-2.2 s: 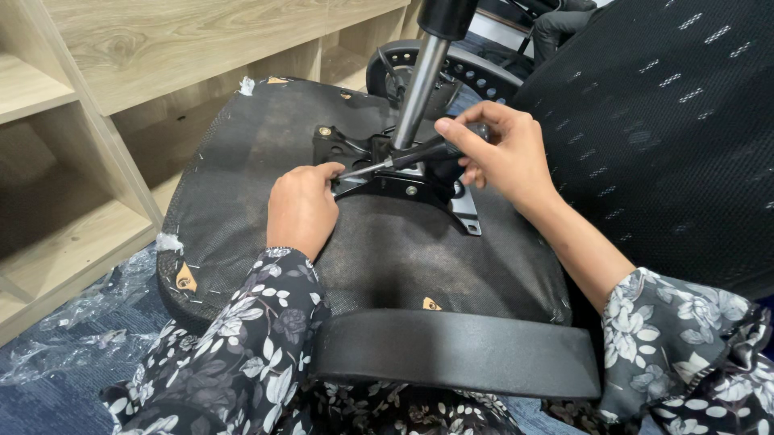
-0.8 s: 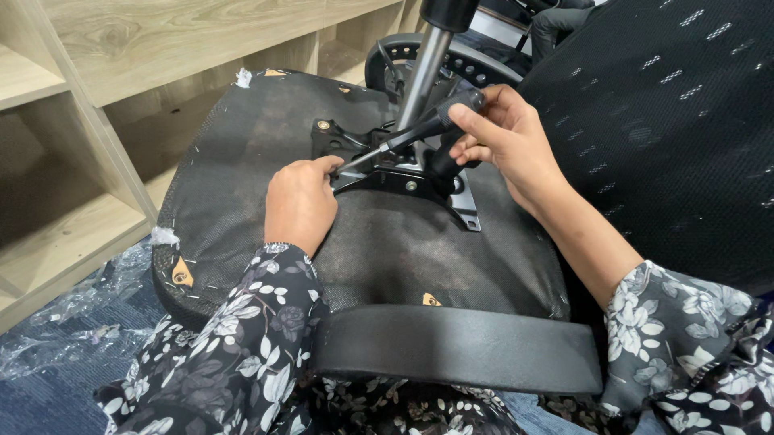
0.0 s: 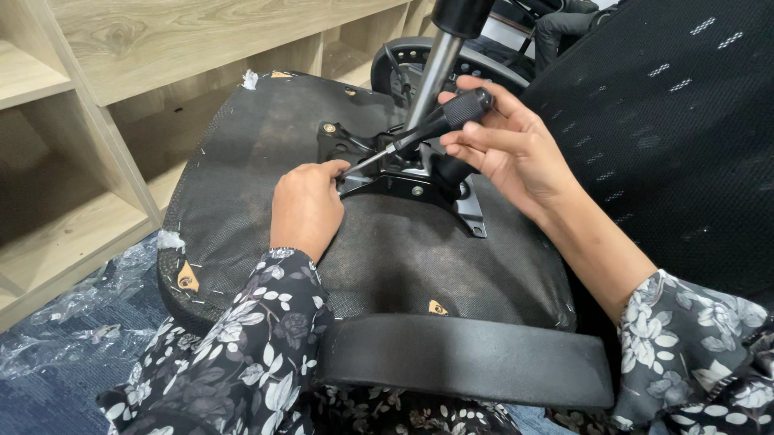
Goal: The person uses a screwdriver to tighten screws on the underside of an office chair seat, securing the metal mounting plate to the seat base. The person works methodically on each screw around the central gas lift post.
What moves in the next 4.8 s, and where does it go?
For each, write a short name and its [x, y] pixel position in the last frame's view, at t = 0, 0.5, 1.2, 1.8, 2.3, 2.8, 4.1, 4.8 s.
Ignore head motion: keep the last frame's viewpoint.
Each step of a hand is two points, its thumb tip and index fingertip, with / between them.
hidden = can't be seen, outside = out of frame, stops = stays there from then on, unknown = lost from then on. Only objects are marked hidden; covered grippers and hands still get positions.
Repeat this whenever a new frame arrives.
black-handled screwdriver: [427, 128] [429, 134] [429, 134] [426, 144] [428, 144] [425, 136] [428, 147] [428, 150]
right hand: [469, 129]/[467, 93] [462, 142]/[461, 92] [457, 126]/[457, 103] [456, 129]/[450, 110] [450, 132]/[449, 121] [452, 129]/[447, 110] [452, 128]/[455, 122] [451, 147]/[453, 105]

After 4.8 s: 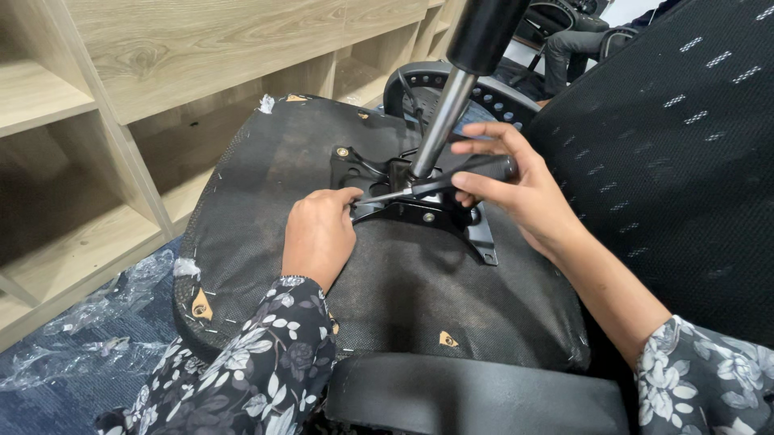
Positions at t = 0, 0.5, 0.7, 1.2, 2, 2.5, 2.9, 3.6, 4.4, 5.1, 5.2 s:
black-handled screwdriver: [441, 181] [441, 179] [439, 168] [442, 164] [441, 170] [445, 168] [441, 174] [446, 168] [446, 169] [448, 178] [445, 183]
right hand: [464, 180]/[467, 137] [471, 167]/[474, 145] [482, 156]/[473, 122] [488, 167]/[488, 126] [475, 174]/[474, 135] [496, 152]/[484, 118] [486, 164]/[481, 129] [498, 164]/[479, 120] [489, 153]/[480, 136] [480, 153]/[487, 163] [474, 162]/[472, 157]

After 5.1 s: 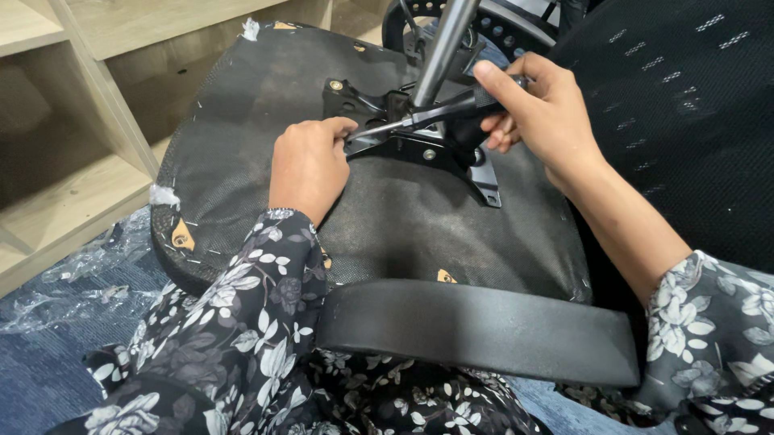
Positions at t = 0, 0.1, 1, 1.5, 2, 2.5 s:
black-handled screwdriver: [447, 110] [445, 114] [437, 85] [442, 87] [438, 83] [437, 81]
right hand: [484, 77]/[492, 92] [477, 86]/[475, 84] [481, 67]/[487, 42] [493, 64]/[489, 31] [501, 59]/[493, 19] [498, 72]/[496, 21]

